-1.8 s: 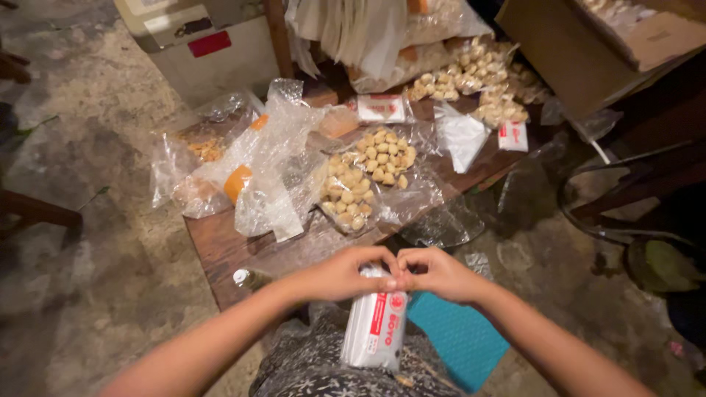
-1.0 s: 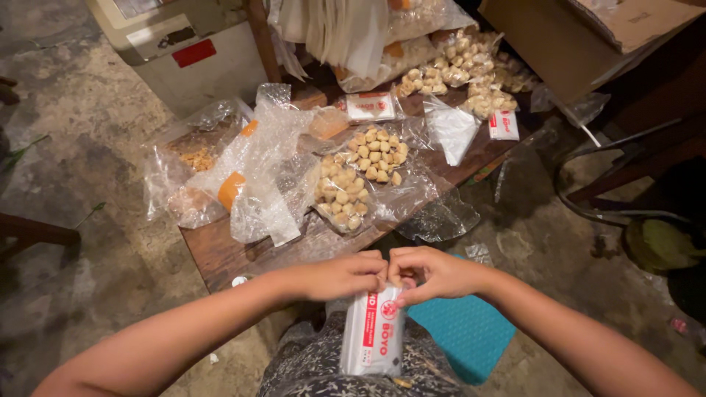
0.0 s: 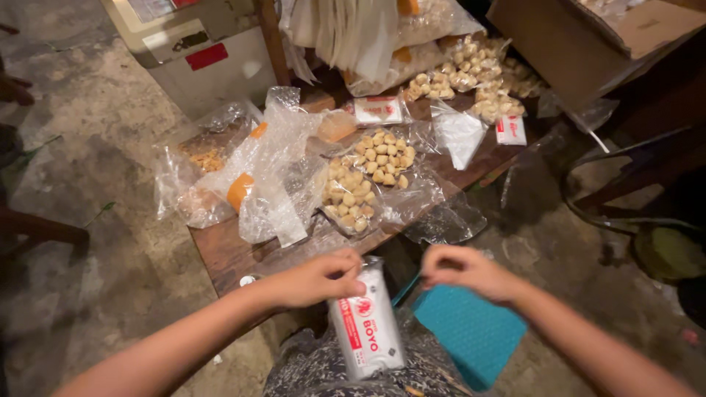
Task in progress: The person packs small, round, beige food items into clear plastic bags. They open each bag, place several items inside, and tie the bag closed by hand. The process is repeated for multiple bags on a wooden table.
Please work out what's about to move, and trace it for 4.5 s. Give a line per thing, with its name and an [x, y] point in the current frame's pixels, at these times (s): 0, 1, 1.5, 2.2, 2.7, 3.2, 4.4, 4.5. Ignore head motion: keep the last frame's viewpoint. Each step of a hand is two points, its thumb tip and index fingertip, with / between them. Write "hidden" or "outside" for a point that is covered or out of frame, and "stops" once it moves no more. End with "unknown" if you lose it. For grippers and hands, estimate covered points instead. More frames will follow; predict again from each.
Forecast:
wrapped bundle of BOYO bag packs: [366, 320] [390, 342] [387, 346] [396, 341] [376, 297] [320, 144] [423, 114] [423, 114]
single white and red BOYO bag pack: hidden hidden hidden hidden [451, 214] [466, 220] [440, 229] [444, 234]
left hand: [361, 291]/[344, 288] [369, 276]/[368, 288] [358, 294]/[396, 285] [405, 302]/[412, 289] [379, 265]/[387, 252] [304, 133]/[281, 135] [442, 203]/[433, 194] [444, 199]/[438, 194]
right hand: [434, 280]/[434, 279] [404, 299]/[405, 302] [413, 282]/[408, 280] [434, 306]/[442, 306] [485, 212]/[484, 221] [494, 212]/[498, 214] [444, 202]/[434, 204] [444, 201]/[431, 203]

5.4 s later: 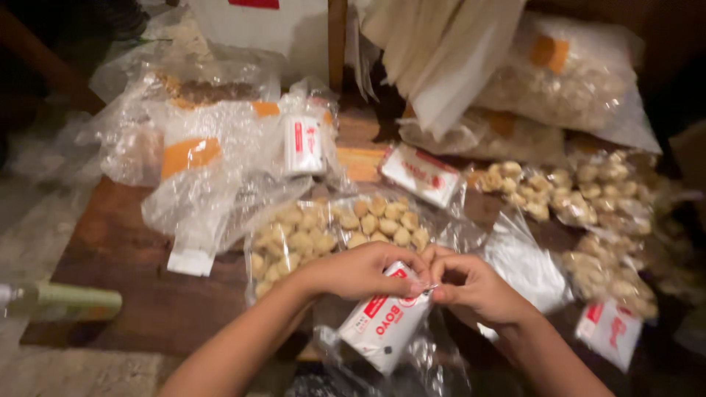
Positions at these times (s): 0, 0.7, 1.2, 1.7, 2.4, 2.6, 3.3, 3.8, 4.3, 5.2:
single white and red BOYO bag pack: [386, 318] [437, 303] [438, 318] [460, 308] [426, 240] [413, 247] [372, 255] [374, 257] [389, 236] [422, 158]
small clear plastic bag: hidden hidden hidden hidden hidden hidden [454, 173] [455, 179] [466, 176] [415, 203]
left hand: [416, 293]/[422, 287] [412, 267]/[413, 275] [430, 286]/[429, 292] [447, 309]/[443, 320] [433, 252]/[428, 210] [427, 240]/[418, 217] [380, 237]/[375, 221] [382, 238]/[378, 221] [393, 214]/[399, 206] [404, 188]/[404, 190]
right hand: [436, 292]/[439, 291] [433, 270]/[455, 272] [435, 289]/[443, 288] [486, 312]/[502, 301] [453, 221]/[440, 221] [452, 201]/[448, 192] [499, 131]/[486, 141] [487, 162]/[483, 165] [493, 166]/[512, 148] [438, 209]/[413, 189]

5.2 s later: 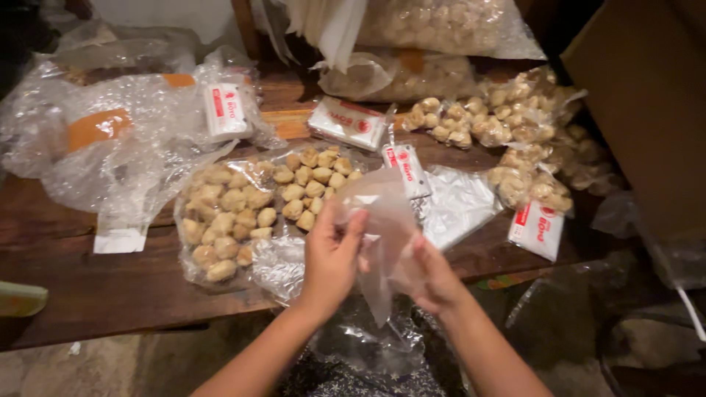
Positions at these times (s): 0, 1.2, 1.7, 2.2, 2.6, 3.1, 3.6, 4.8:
small clear plastic bag: [381, 237] [353, 268] [350, 269] [348, 265] [352, 267] [342, 266] [215, 240] [236, 227]
large clear plastic sheet with food pieces: [298, 262] [298, 262] [298, 262] [298, 262] [298, 262] [298, 262] [332, 265] [333, 263]
left hand: [367, 218]/[368, 218] [382, 299]/[364, 282] [336, 266]/[332, 274] [323, 262]/[318, 266] [344, 287]/[335, 262] [335, 302]/[339, 292] [206, 250]/[189, 246] [229, 234]/[221, 228]
right hand: [406, 249]/[382, 216] [381, 268]/[387, 281] [398, 267]/[400, 287] [380, 271]/[382, 278] [387, 262]/[386, 264] [361, 270]/[341, 252] [381, 217]/[386, 207] [393, 215]/[386, 216]

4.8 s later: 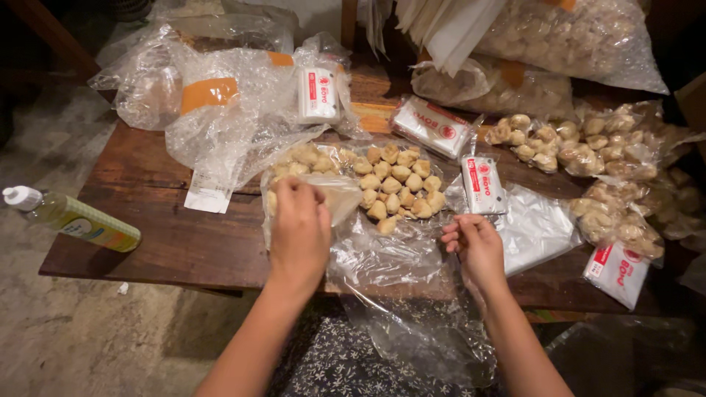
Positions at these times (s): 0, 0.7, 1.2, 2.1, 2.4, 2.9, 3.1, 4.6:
small clear plastic bag: [329, 198] [384, 199] [323, 180] [336, 184] [329, 179] [339, 178] stops
left hand: [322, 203]/[316, 196] [363, 204]/[370, 183] [307, 189]/[310, 162] [327, 198]/[328, 165] [319, 192]/[317, 159] [327, 193]/[328, 163] [330, 191]/[331, 162] [337, 191]/[331, 156]
right hand: [465, 220]/[457, 219] [435, 203]/[433, 198] [444, 211]/[438, 210] [454, 176]/[450, 175] [449, 195]/[443, 196] [462, 191]/[454, 192] [443, 188]/[436, 191] [431, 202]/[424, 204]

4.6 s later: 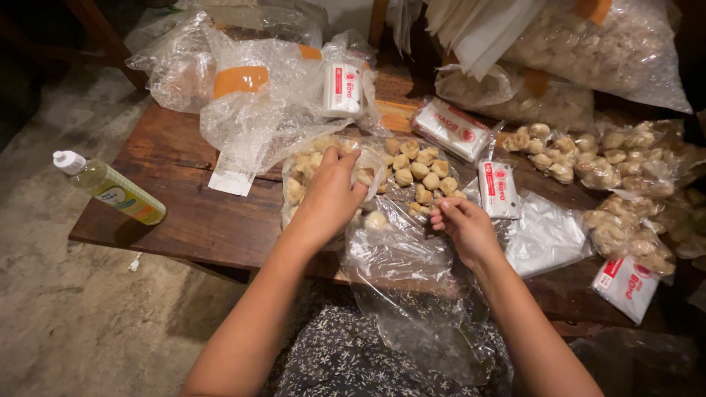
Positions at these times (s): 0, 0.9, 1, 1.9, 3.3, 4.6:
small clear plastic bag: [365, 173] [364, 167] [362, 167] [376, 162] [423, 190] [428, 212]
large clear plastic sheet with food pieces: [403, 251] [407, 250] [404, 249] [406, 252] [396, 231] [396, 231]
left hand: [359, 183]/[356, 149] [356, 179]/[356, 143] [355, 177]/[353, 139] [373, 177]/[371, 141] [402, 191]/[402, 153] [410, 235]/[405, 190]
right hand: [447, 203]/[439, 205] [481, 168]/[480, 168] [473, 174]/[472, 174] [466, 149]/[460, 150] [459, 170]/[453, 166] [447, 227]/[442, 200]

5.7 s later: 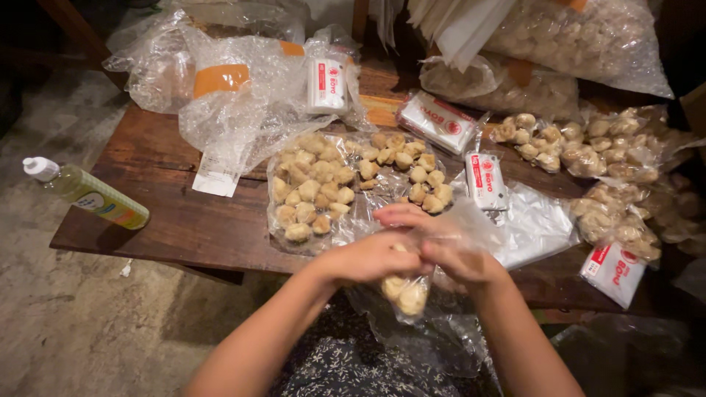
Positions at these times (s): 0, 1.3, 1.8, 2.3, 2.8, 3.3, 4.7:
small clear plastic bag: [410, 281] [468, 285] [439, 288] [447, 281] [432, 269] [442, 276] [469, 284]
left hand: [425, 266]/[425, 272] [434, 276]/[466, 257] [429, 266]/[442, 217] [457, 258]/[470, 244] [440, 246]/[442, 224] [450, 269]/[446, 227] [471, 251]/[478, 233]
right hand: [430, 252]/[390, 226] [465, 250]/[458, 241] [438, 267]/[437, 259] [458, 251]/[458, 242] [447, 256]/[451, 248] [461, 279]/[466, 272] [481, 259]/[489, 252]

